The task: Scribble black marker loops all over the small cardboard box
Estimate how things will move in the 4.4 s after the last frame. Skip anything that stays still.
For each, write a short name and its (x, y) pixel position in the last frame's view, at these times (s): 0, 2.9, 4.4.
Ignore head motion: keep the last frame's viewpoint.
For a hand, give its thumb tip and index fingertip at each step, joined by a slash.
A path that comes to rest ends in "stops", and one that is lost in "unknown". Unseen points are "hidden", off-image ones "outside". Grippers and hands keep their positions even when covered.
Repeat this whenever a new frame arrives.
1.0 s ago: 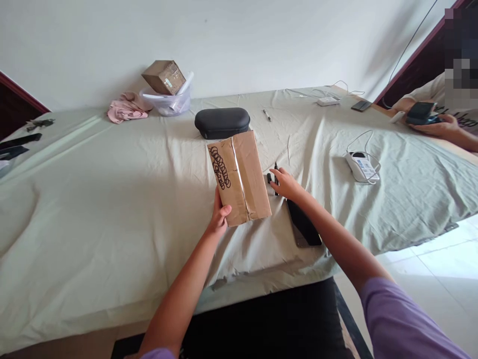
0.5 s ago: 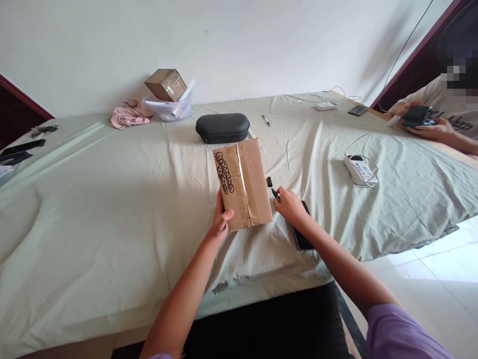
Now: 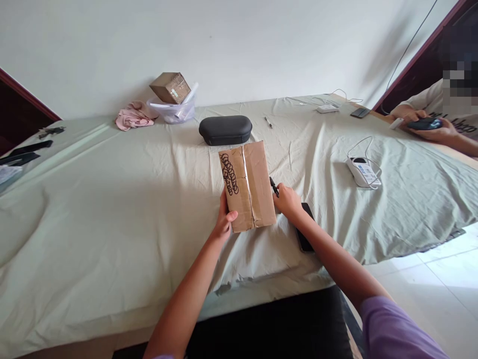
small cardboard box with black scribbles: (247, 186) (236, 179) (263, 206)
black smartphone: (305, 229) (270, 214) (320, 223)
left hand: (235, 211)/(231, 184) (235, 213)/(235, 196) (225, 204)/(231, 189)
right hand: (276, 193)/(277, 190) (284, 195)/(260, 201) (289, 199)/(270, 205)

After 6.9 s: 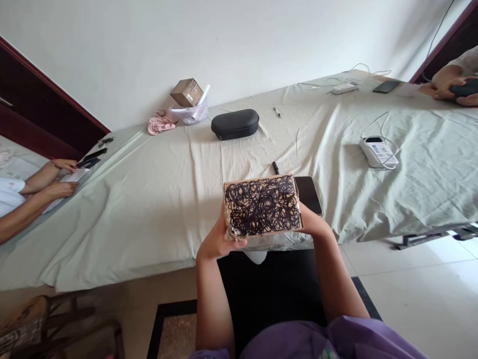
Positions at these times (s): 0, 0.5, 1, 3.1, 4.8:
small cardboard box with black scribbles: (262, 207) (254, 205) (255, 198) (253, 180) (248, 186)
black marker: (276, 170) (276, 170) (276, 170) (276, 170) (258, 159)
left hand: (247, 240)/(241, 201) (233, 223)/(223, 194) (241, 237)/(231, 199) unknown
right hand: (271, 230)/(265, 189) (266, 227)/(273, 175) unknown

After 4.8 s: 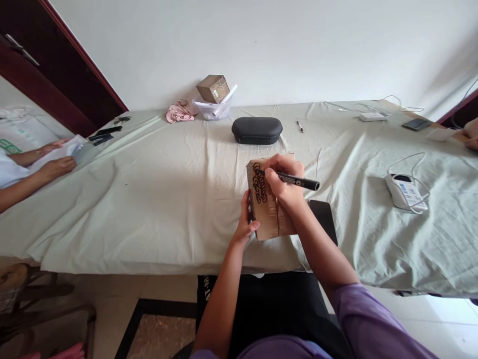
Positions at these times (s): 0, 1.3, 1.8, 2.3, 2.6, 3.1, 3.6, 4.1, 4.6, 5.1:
small cardboard box with black scribbles: (267, 202) (273, 193) (273, 195) (271, 194) (273, 195) (276, 198) stops
black marker: (293, 181) (338, 149) (312, 197) (300, 204) (300, 200) (301, 190) (303, 180) (302, 182) (305, 184) (305, 190)
black marker cap: (297, 186) (297, 186) (297, 186) (297, 186) (297, 186) (303, 175) (309, 163) (310, 167) (316, 173) (318, 181)
right hand: (268, 169)/(265, 174) (331, 126)/(320, 132) (309, 201)/(309, 190) (302, 209)/(299, 204) (302, 204)/(301, 198) (293, 195)/(298, 193) (303, 171)/(302, 176) (305, 173)/(301, 178) (316, 172)/(305, 177) (318, 171)/(309, 186)

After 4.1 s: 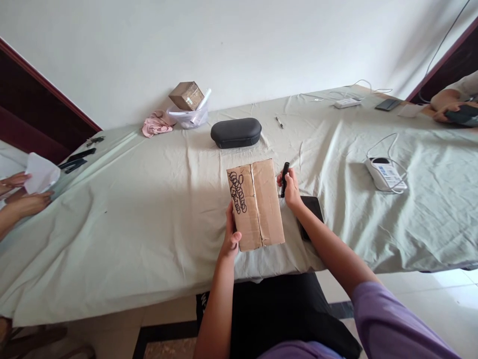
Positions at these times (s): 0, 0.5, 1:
black marker cap: (286, 167) (291, 172) (294, 180)
right hand: (284, 171)/(282, 176) (294, 169)/(286, 175) (296, 168)/(291, 183)

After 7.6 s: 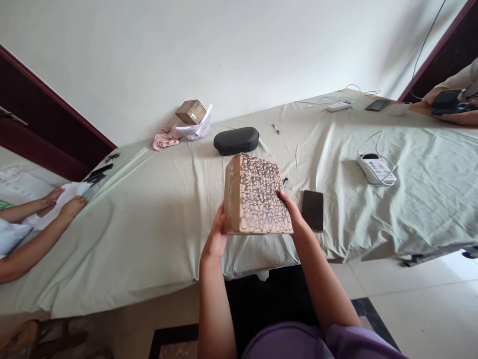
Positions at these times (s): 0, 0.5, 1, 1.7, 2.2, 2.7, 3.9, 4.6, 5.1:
small cardboard box with black scribbles: (256, 195) (252, 218) (248, 206) (245, 203) (236, 200) (229, 197) (249, 203) (254, 193) (256, 193)
black marker: (285, 183) (285, 183) (285, 183) (285, 183) (280, 192) (272, 193) (274, 178) (290, 170) (272, 185)
black marker cap: (285, 181) (285, 181) (285, 181) (285, 181) (285, 181) hidden hidden (274, 198) hidden
left hand: (224, 213)/(227, 199) (236, 237)/(221, 201) (228, 222)/(226, 199) (238, 225)/(232, 203) unknown
right hand: (276, 190)/(263, 192) (270, 221)/(261, 192) (267, 230)/(260, 186) (265, 224)/(265, 185) (284, 200)/(271, 197) (271, 195)/(271, 194) (267, 184)/(287, 159) (285, 168)/(284, 161) (252, 182)/(251, 183)

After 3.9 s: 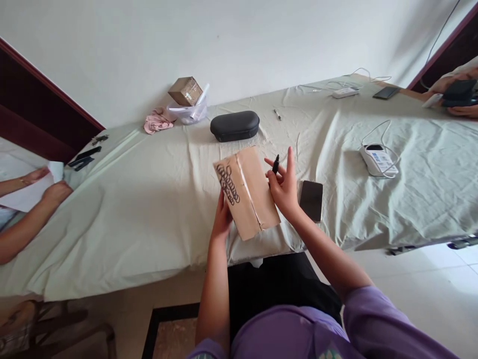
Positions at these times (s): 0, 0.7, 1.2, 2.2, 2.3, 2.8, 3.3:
small cardboard box with black scribbles: (246, 192) (253, 182) stops
black marker: (275, 167) (294, 157) (272, 173) (270, 184) (291, 183) (315, 195) (289, 193)
left hand: (234, 198)/(232, 190) (238, 189)/(234, 175) (243, 188)/(239, 175) (243, 192)/(238, 177) stops
right hand: (267, 172)/(289, 146) (289, 155)/(288, 147) (251, 169)/(250, 171) (251, 179)/(253, 182) (272, 173)/(272, 174) (324, 190)/(300, 182) (293, 197)/(287, 190)

